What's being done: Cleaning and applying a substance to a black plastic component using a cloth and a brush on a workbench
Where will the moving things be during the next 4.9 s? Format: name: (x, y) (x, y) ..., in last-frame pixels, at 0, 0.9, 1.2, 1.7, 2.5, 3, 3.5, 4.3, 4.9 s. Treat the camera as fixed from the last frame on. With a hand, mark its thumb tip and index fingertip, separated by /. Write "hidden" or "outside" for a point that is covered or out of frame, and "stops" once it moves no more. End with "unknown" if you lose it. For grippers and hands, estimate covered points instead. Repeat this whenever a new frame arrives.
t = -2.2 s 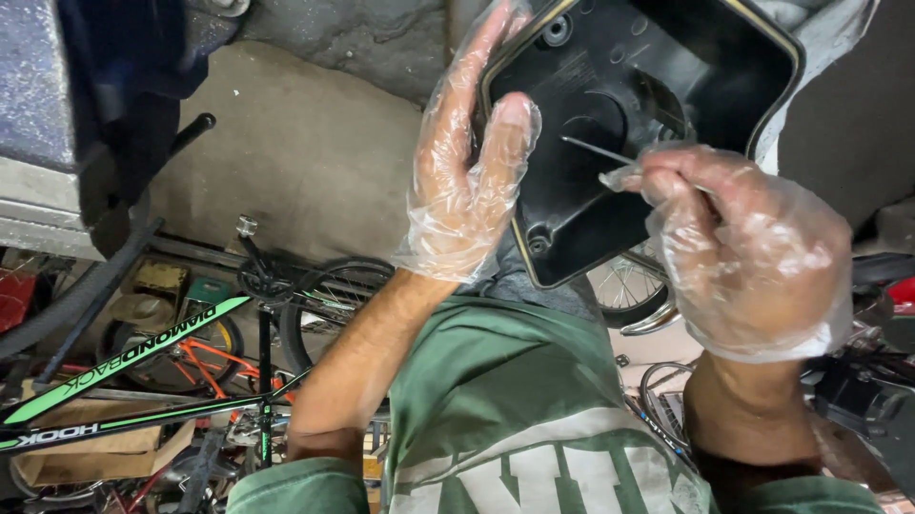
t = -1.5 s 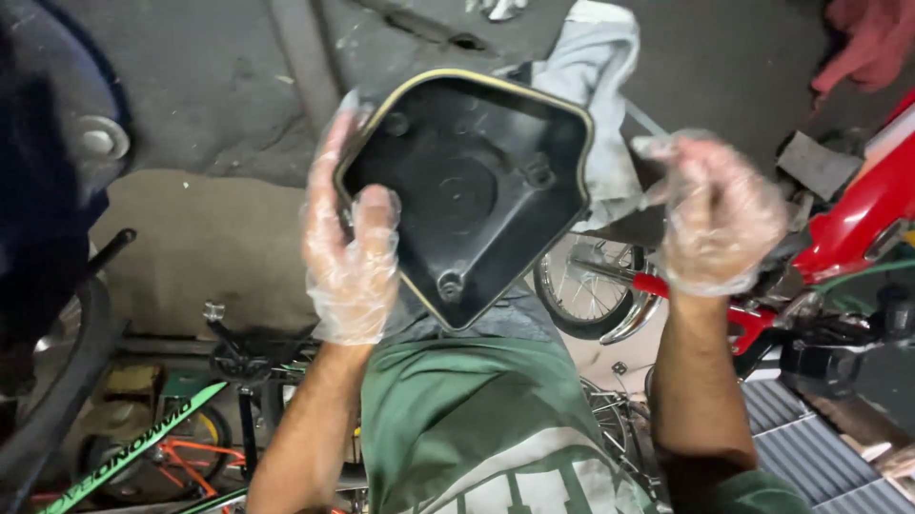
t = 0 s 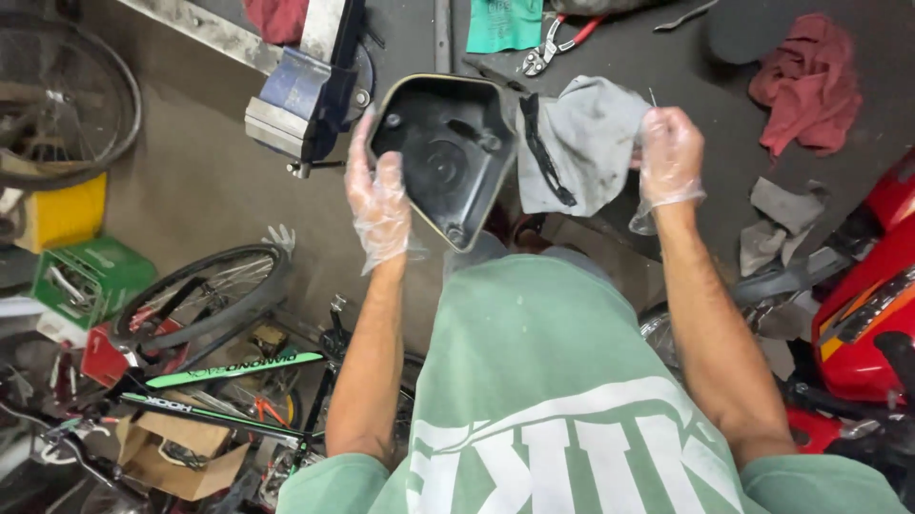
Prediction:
black plastic cover: (443, 154) (483, 111) (481, 111) (480, 113) (494, 121) (496, 125) (478, 61) (459, 66) (465, 68)
light grey cloth: (583, 143) (560, 123) (561, 129) (561, 123) (555, 153) (547, 158) (529, 106) (522, 136) (538, 136)
thin metal spoke: (653, 103) (662, 126) stops
left hand: (395, 152)/(370, 117) (453, 132)/(444, 83) (452, 129)/(444, 80) (454, 129)/(443, 76) (452, 130)/(452, 83) (446, 117)/(448, 89) (429, 99)/(421, 53) (407, 82)/(402, 34) (413, 87)/(406, 42)
right hand: (657, 117)/(647, 119) (494, 157)/(496, 103) (511, 163)/(514, 126) (529, 150)/(525, 155) (481, 201)/(492, 192) (481, 208)/(478, 202) (468, 150)/(466, 133) (468, 163)/(459, 155) (478, 174)/(474, 169)

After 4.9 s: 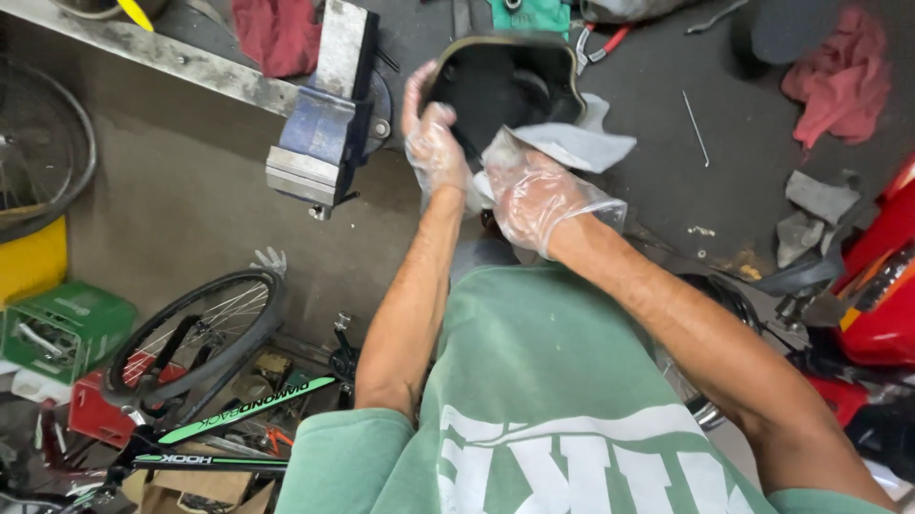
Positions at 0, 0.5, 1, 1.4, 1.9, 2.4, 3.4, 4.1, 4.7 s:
black plastic cover: (503, 91) (536, 95) (541, 78) (518, 74) (501, 89) (521, 125) (531, 120) (474, 86) (475, 99)
light grey cloth: (565, 146) (573, 142) (582, 146) (570, 124) (567, 105) (616, 32) (572, 60) (564, 106) (638, 77)
left hand: (449, 116)/(436, 68) (457, 108)/(459, 86) (465, 114)/(467, 89) (444, 110)/(452, 86) (453, 108)/(440, 84) (454, 118)/(465, 65) (465, 102)/(482, 46) (399, 79)/(402, 18) (405, 96)/(405, 38)
right hand: (510, 193)/(504, 187) (477, 139)/(458, 119) (499, 97)/(494, 75) (481, 142)/(461, 121) (630, 114)/(603, 96) (665, 55)/(673, 35) (578, 75)/(587, 7) (602, 109)/(613, 78) (602, 81)/(663, 63)

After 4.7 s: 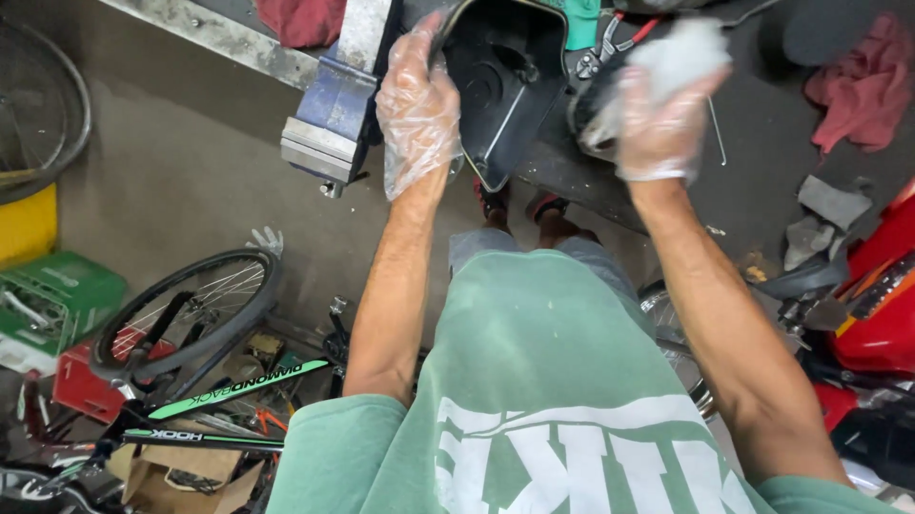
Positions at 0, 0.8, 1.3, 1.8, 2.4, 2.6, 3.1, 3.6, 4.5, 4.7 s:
black plastic cover: (500, 83) (547, 86) (535, 103) (546, 113) (542, 136) (534, 136) (532, 141) (543, 113) (569, 138) (595, 159)
light grey cloth: (665, 71) (601, 125) (575, 150) (612, 112) (618, 91) (632, 113) (618, 94) (664, 107) (646, 84) (646, 84)
left hand: (429, 76)/(436, 15) (499, 91)/(513, 46) (482, 104)/(507, 54) (479, 85)/(509, 45) (496, 107)/(519, 63) (496, 117)/(523, 64) (491, 114)/(515, 65) (476, 90)/(485, 50) (515, 107)/(505, 88) (551, 126)/(527, 108)
right hand: (627, 74)/(690, 59) (545, 139)/(555, 155) (503, 190)/(526, 187) (613, 127)/(606, 131) (563, 106)/(569, 94) (554, 119)/(572, 110) (562, 120)/(554, 99) (680, 127)/(665, 134) (667, 145)/(693, 101) (711, 156)/(678, 87)

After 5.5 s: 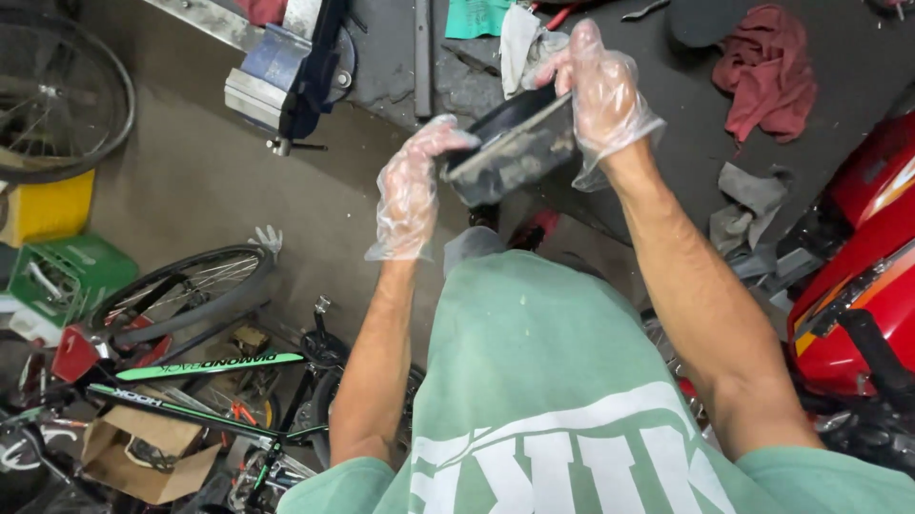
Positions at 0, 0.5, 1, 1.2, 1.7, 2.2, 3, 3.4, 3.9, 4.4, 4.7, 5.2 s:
black plastic cover: (515, 143) (510, 118) (427, 53) (405, 44) (387, 18) outside (419, 5) (384, 37) (388, 11) (398, 36) (444, 11) (387, 48)
light grey cloth: (526, 50) (526, 50) (526, 50) (538, 59) outside outside (414, 7) outside outside (488, 7) (439, 70) outside
left hand: (422, 150)/(464, 144) (439, 146)/(450, 142) (338, 63)/(354, 53) (316, 45)/(330, 35) outside/(332, 40) outside/(359, 36) (387, 55)/(372, 39) outside/(352, 49) outside/(320, 45) (307, 1)/(340, 71) (315, 17)/(342, 81) outside/(298, 60)
right hand: (587, 28)/(559, 94) outside/(546, 68) (573, 59)/(572, 61) (540, 117)/(582, 85) (523, 27)/(542, 20) (395, 13)/(413, 22) (397, 32)/(407, 44) outside/(443, 32) outside (534, 50)/(552, 56) (435, 95)/(451, 99) outside/(544, 20)

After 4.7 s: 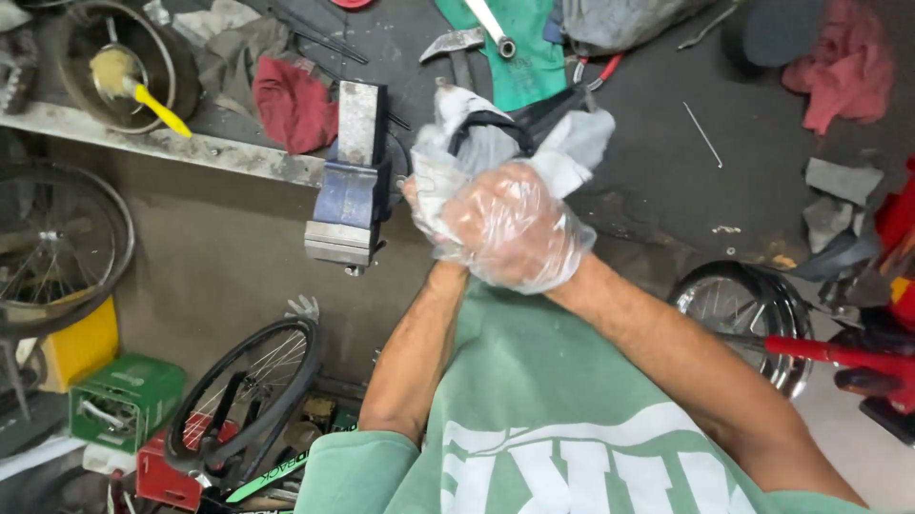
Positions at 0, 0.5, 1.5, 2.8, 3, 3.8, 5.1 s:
black plastic cover: (543, 117) (506, 179) (454, 203) (222, 347) (162, 300) (14, 230) outside
light grey cloth: (500, 143) (601, 73) (621, 85) (561, 104) stops
yellow-handled brush: (144, 96) (144, 96) (144, 96) (144, 96) (144, 96) (105, 70) (131, 34)
left hand: (408, 159)/(445, 209) (380, 165)/(410, 212) (325, 172)/(359, 217) (156, 441)/(190, 349) (112, 378)/(135, 341) outside outside
right hand: (506, 171)/(521, 168) (664, 80)/(660, 102) (699, 81)/(659, 55) (261, 360)/(219, 279) (197, 303)/(171, 239) (148, 89)/(127, 73) (129, 22)/(139, 21)

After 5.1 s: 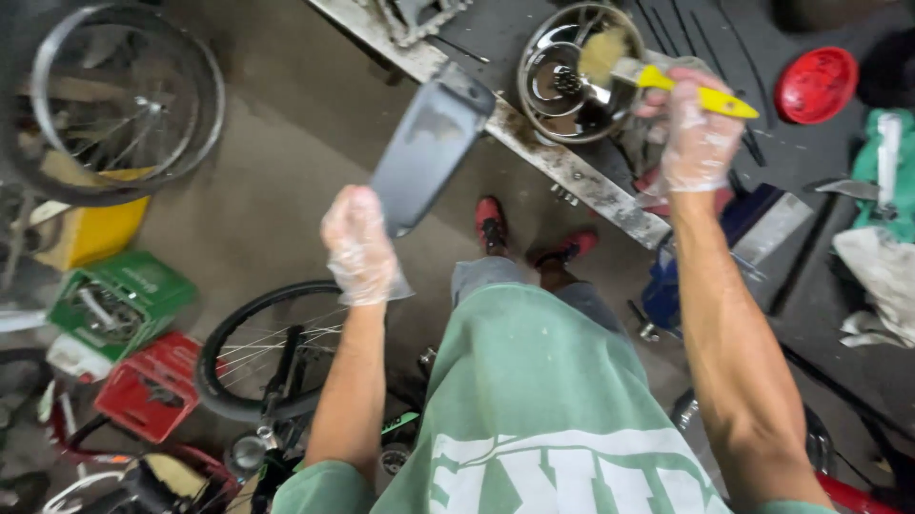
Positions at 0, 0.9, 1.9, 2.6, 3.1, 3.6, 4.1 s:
black plastic cover: (429, 150) (539, 97) (529, 97) (514, 115) (503, 125) (505, 116) (498, 126)
yellow-handled brush: (661, 80) (645, 123) (629, 149) (646, 142) (635, 149) (586, 196) (638, 150)
left hand: (360, 195)/(365, 209) (495, 111)/(488, 165) (481, 125)/(480, 170) (446, 141)/(451, 181) (433, 153)/(444, 176) (425, 156)/(438, 171) (421, 154)/(437, 168)
right hand: (685, 77)/(677, 73) (679, 140)/(668, 134) (664, 155)/(654, 151) (663, 158)/(656, 155) (654, 166)/(642, 165) (597, 196)/(599, 196) (659, 165)/(648, 168)

